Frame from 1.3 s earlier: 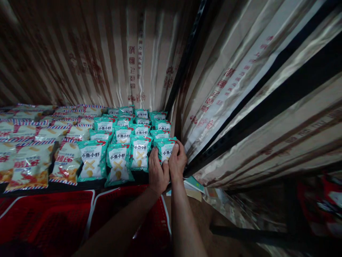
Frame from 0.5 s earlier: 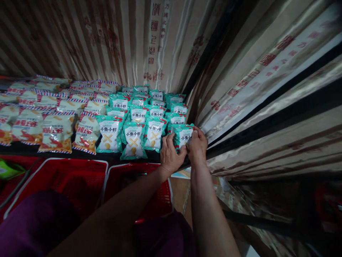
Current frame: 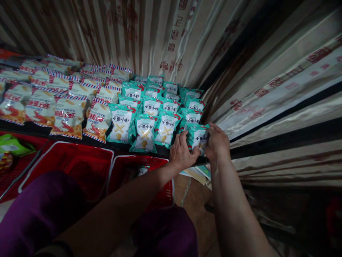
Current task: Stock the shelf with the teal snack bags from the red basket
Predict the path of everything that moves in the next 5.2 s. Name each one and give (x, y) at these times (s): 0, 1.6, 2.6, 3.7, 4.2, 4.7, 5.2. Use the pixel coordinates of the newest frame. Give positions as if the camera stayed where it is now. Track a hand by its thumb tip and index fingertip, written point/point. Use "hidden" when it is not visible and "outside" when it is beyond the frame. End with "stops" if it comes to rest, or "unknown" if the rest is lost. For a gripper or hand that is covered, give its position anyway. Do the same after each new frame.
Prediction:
teal snack bag: (198, 139) (198, 143) (200, 146) stops
left hand: (196, 148)/(187, 131) (197, 147)/(189, 130) (195, 145)/(186, 128) (199, 136)/(184, 122) (196, 132)/(185, 121) (193, 139)/(184, 126) (170, 151)/(167, 138)
right hand: (209, 128)/(209, 123) (216, 123)/(207, 123) (206, 110)/(197, 113) (222, 106)/(206, 110) (218, 104)/(201, 112) (226, 103)/(213, 105) (185, 140)/(177, 132)

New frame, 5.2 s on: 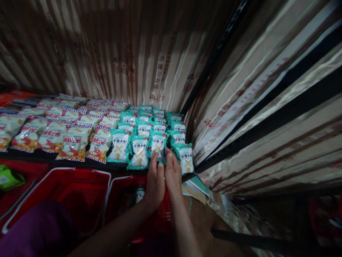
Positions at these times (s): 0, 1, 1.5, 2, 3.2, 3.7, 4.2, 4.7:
teal snack bag: (139, 153) (139, 153) (139, 153) (139, 153) (141, 149) stops
left hand: (160, 163)/(157, 153) (162, 151)/(158, 145) (161, 150)/(158, 145) (161, 151)/(157, 144) (141, 166)/(140, 155) (140, 163)/(139, 151) (142, 164)/(140, 152) (141, 165)/(142, 152)
right hand: (170, 153)/(165, 148) (163, 150)/(167, 144) (162, 146)/(168, 141) (162, 149)/(169, 142) (147, 159)/(148, 150) (146, 157)/(147, 147) (144, 157)/(146, 147) (152, 158)/(155, 147)

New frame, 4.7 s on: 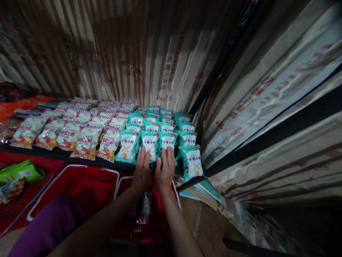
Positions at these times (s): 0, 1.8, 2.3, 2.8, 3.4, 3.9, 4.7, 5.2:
teal snack bag: hidden hidden hidden (138, 209) (135, 213) (129, 218) (136, 218) (139, 199)

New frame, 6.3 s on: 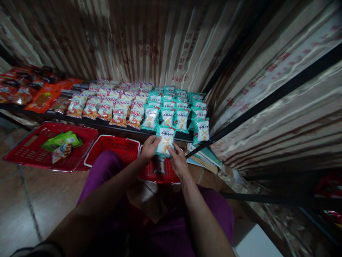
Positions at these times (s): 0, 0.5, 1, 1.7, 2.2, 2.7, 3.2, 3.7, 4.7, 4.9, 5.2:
teal snack bag: (166, 141) (163, 139) (163, 139) (163, 138) (170, 138) (172, 144) (170, 145) (170, 147) (169, 150) (168, 149) (166, 145)
left hand: (163, 138)/(161, 139) (162, 138)/(159, 139) (162, 138)/(160, 138) (163, 143)/(157, 136) (164, 149)/(168, 142) (161, 146)/(162, 139) (163, 147)/(163, 142) (163, 151)/(162, 142) (170, 147)/(166, 145) (169, 145)/(165, 146) (166, 141)/(163, 143)
right hand: (168, 146)/(168, 142) (166, 151)/(167, 143) (169, 149)/(169, 142) (168, 150)/(167, 141) (169, 150)/(168, 143) (173, 148)/(171, 146) (173, 148)/(171, 144) (177, 146)/(173, 143) (174, 146)/(171, 144) (174, 146)/(170, 144) (167, 152)/(170, 141)

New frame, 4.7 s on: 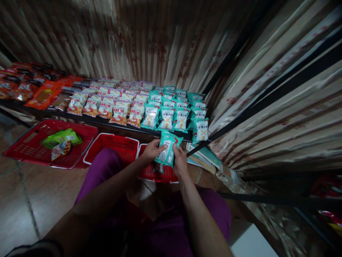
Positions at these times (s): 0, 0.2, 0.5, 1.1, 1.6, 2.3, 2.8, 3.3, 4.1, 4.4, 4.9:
teal snack bag: (168, 148) (168, 147) (165, 144) (170, 142) (172, 141) (166, 139) (165, 148) (166, 156) (166, 148) (173, 143) (185, 133)
left hand: (170, 145)/(165, 143) (168, 143)/(164, 144) (165, 139)/(162, 141) (165, 152)/(162, 154) (162, 153)/(159, 145) (168, 147)/(164, 138) (164, 152)/(164, 146) (164, 159)/(165, 153) (165, 136)/(164, 139) (170, 128)/(168, 135) (181, 128)/(177, 125)
right hand: (173, 144)/(171, 143) (173, 144)/(170, 142) (166, 150)/(169, 140) (173, 146)/(177, 139) (172, 147)/(177, 138) (167, 150)/(170, 140) (179, 144)/(178, 142) (175, 145)/(175, 145) (174, 145)/(173, 143) (177, 147)/(178, 142) (188, 137)/(189, 133)

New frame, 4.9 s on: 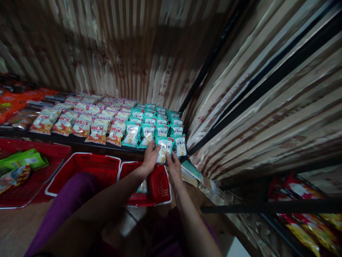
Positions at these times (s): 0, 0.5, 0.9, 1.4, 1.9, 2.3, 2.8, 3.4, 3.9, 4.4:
teal snack bag: (164, 150) (166, 143) (164, 142) (164, 142) (163, 140) (164, 141) (164, 140) stops
left hand: (161, 146)/(157, 142) (164, 150)/(160, 143) (160, 151)/(157, 140) (160, 150)/(157, 139) (160, 149)/(157, 138) (161, 148)/(158, 138) (162, 147)/(158, 139) (163, 146)/(159, 137) (164, 138)/(156, 130) (163, 137)/(156, 130)
right hand: (168, 154)/(168, 149) (169, 148)/(170, 143) (167, 146)/(169, 142) (167, 145)/(169, 142) (164, 148)/(170, 142) (164, 147)/(171, 142) (164, 146)/(169, 141) stops

